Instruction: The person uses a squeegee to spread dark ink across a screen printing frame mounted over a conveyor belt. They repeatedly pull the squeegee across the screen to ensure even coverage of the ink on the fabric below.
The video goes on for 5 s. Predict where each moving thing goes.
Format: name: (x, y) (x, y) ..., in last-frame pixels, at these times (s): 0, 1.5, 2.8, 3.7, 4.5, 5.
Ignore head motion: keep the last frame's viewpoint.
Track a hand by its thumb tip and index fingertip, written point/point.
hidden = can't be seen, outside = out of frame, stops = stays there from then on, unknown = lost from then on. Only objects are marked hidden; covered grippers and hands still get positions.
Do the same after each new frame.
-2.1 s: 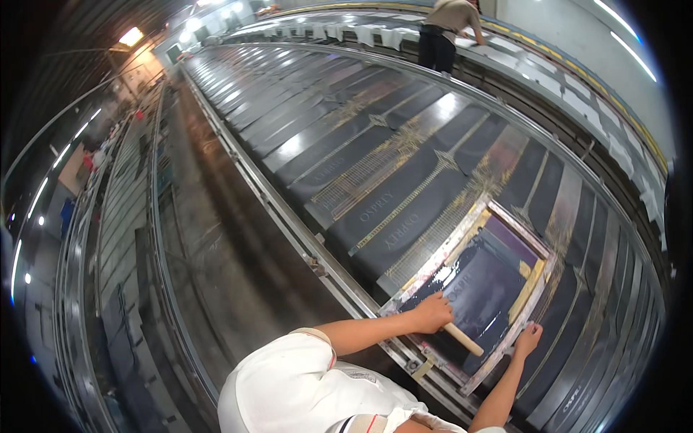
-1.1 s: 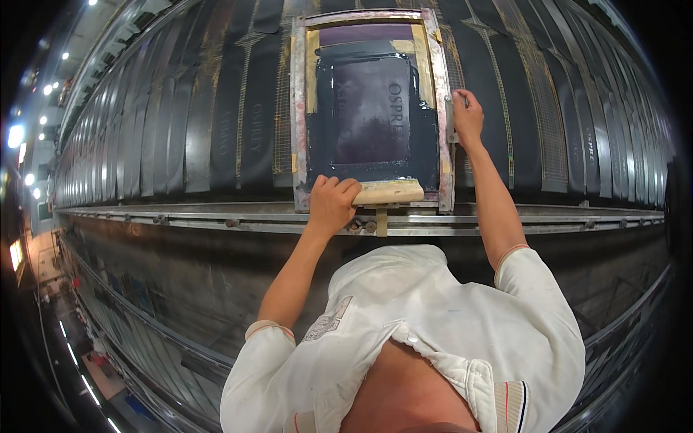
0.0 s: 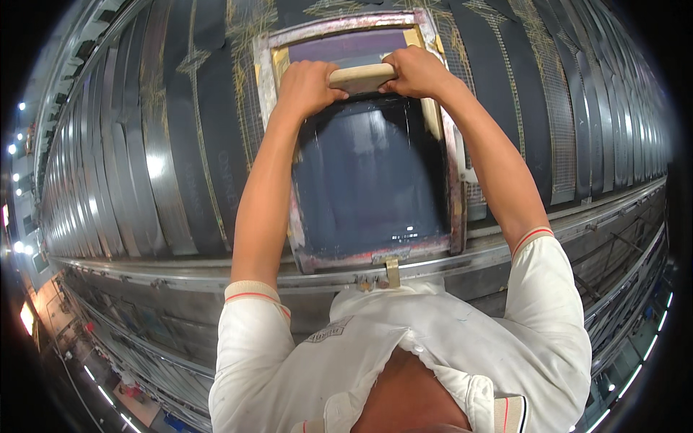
wooden-handled squeegee: (361, 77) (377, 195) (220, 248) (197, 140) (223, 235) (198, 108)
screen printing frame: (363, 141) (363, 141) (220, 157) (221, 166) stops
left hand: (345, 97)/(335, 80) (358, 205)/(352, 198) (207, 260)/(203, 253) (182, 157)/(179, 148) (210, 240)/(205, 233) (188, 128)/(183, 111)
right hand: (384, 91)/(391, 76) (399, 198)/(404, 185) (277, 131)/(285, 124) (202, 142)/(212, 119) (243, 234)/(237, 225) (215, 114)/(219, 98)

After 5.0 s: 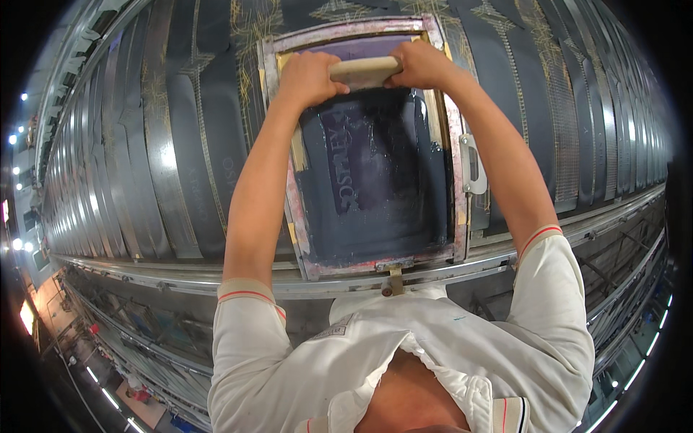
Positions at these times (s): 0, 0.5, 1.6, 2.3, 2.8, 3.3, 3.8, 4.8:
wooden-handled squeegee: (364, 71) (384, 200) (263, 248) (229, 210) (211, 120) (238, 239) (214, 120) (240, 237)
screen printing frame: (368, 144) (368, 144) (249, 165) (233, 171) (233, 171) (233, 171) (233, 171) (238, 169)
left hand: (347, 91)/(337, 71) (363, 209)/(357, 201) (242, 257)/(242, 249) (209, 219)/(210, 207) (201, 138)/(198, 123) (227, 243)/(220, 237) (203, 140)/(198, 127) (224, 242)/(220, 234)
right hand: (391, 85)/(391, 69) (410, 204)/(409, 188) (332, 128)/(338, 128) (306, 146)/(318, 141) (227, 128)/(235, 108) (255, 239)/(256, 231) (231, 127)/(236, 114) (295, 147)/(312, 138)

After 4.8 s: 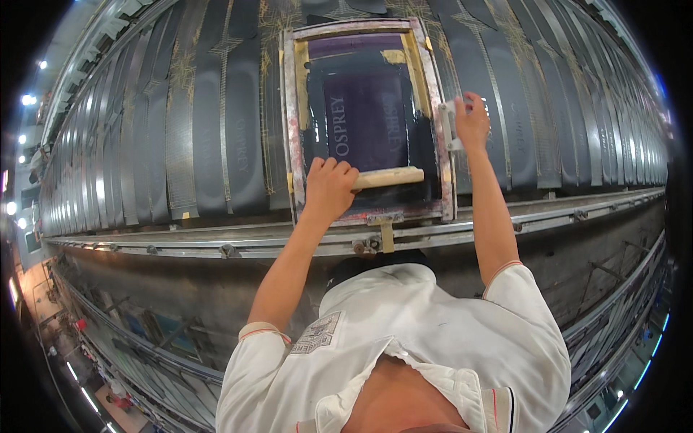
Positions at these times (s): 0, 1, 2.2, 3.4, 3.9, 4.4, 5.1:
wooden-handled squeegee: (381, 179) (236, 221) (233, 135) (232, 127) (237, 198) (201, 200) (161, 228)
screen printing frame: (366, 121) (240, 138) (226, 145) (226, 145) (241, 141) (216, 137) (179, 161)
left hand: (351, 188)/(356, 174) (216, 229)/(217, 220) (221, 151)/(217, 141) (221, 140)/(216, 134) (219, 207)/(218, 198) (188, 211)/(186, 203) (152, 231)/(151, 224)
right hand: (449, 102)/(455, 101) (304, 103)/(312, 105) (246, 143)/(250, 133) (244, 134)/(248, 124) (299, 107)/(314, 106) (267, 100)/(277, 103) (197, 134)/(206, 132)

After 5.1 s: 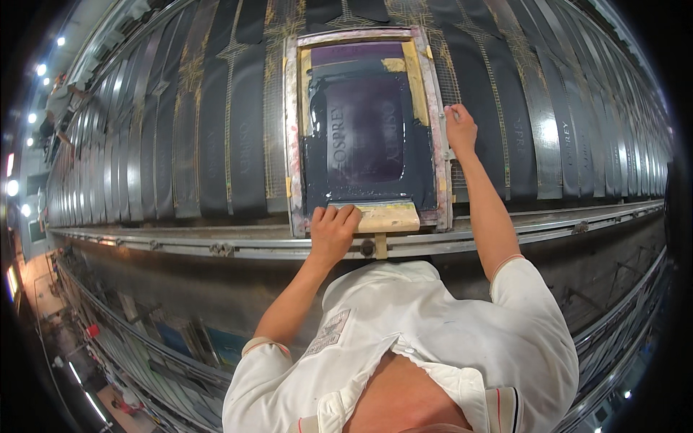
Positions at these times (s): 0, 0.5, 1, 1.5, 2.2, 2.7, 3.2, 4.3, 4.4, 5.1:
wooden-handled squeegee: (377, 218) (368, 84) (373, 117) (372, 117) (374, 119) (376, 190) (306, 188) (229, 114) (231, 109) (236, 199)
screen printing frame: (366, 132) (366, 130) (366, 130) (366, 130) (366, 130) (368, 129) (311, 125) (243, 146) stops
left hand: (343, 223)/(356, 212) (342, 96)/(340, 88) (351, 132)/(344, 120) (349, 128)/(340, 120) (352, 134)/(347, 123) (348, 200)/(353, 180) (282, 198)/(282, 189) (218, 127)/(216, 120) (219, 122)/(217, 114) (223, 201)/(220, 197)
right hand: (447, 107)/(450, 108) (395, 86)/(401, 75) (392, 127)/(396, 116) (390, 125)/(398, 116) (394, 130)/(397, 120) (449, 107)/(456, 108) (389, 97)/(395, 100) (234, 116)/(241, 101) (237, 112)/(245, 98) (253, 200)/(252, 193)

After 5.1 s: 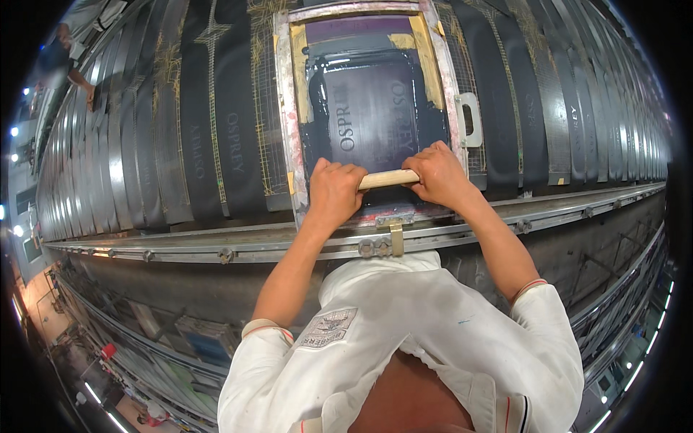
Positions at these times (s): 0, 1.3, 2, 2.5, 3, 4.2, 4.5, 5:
wooden-handled squeegee: (386, 180) (392, 178) (294, 184) (231, 223) (223, 140) (221, 114) (220, 77) (230, 195)
screen printing frame: (369, 113) (369, 113) (285, 110) (237, 133) stops
left hand: (364, 184)/(361, 178) (363, 188)/(363, 180) (275, 195)/(270, 186) (209, 236)/(210, 222) (200, 157)/(201, 142) (205, 131)/(202, 121) (207, 95)/(204, 82) (213, 198)/(210, 191)
right hand: (410, 180)/(410, 172) (425, 144)/(427, 132) (380, 84)/(384, 82) (295, 96)/(303, 93) (286, 101)/(299, 94) (240, 119)/(244, 107) (238, 82)/(242, 70) (249, 197)/(248, 179)

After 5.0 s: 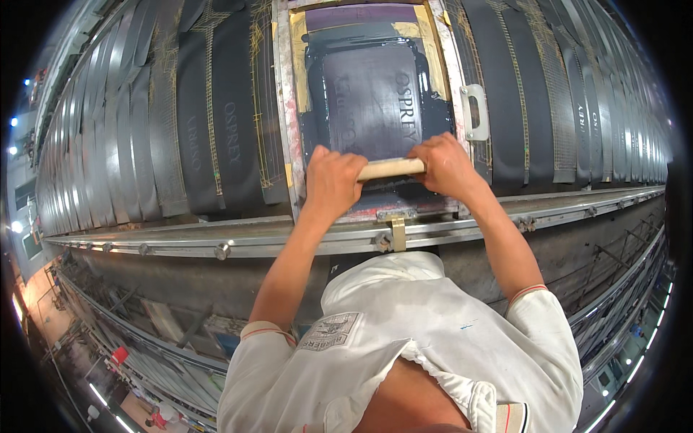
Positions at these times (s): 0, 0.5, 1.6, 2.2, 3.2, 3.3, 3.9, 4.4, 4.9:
wooden-handled squeegee: (389, 169) (396, 173) (237, 187) (220, 70) (223, 64) (224, 62) (232, 192) (237, 188) (147, 208)
screen printing frame: (372, 103) (373, 99) (242, 123) (242, 123) (242, 123) (242, 123) (242, 123) (266, 115) (168, 139)
left hand: (362, 171)/(363, 162) (357, 187)/(362, 171) (212, 197)/(214, 181) (207, 87)/(203, 79) (208, 83)/(204, 72) (210, 80)/(206, 69) (217, 199)/(217, 186) (214, 203)/(214, 190) (139, 216)/(137, 207)
right hand: (413, 174)/(412, 153) (473, 76)/(475, 81) (306, 85)/(318, 85) (241, 72)/(248, 60) (245, 68)/(250, 56) (243, 65)/(248, 54) (248, 186)/(252, 171) (318, 77)/(328, 78) (178, 122)/(187, 120)

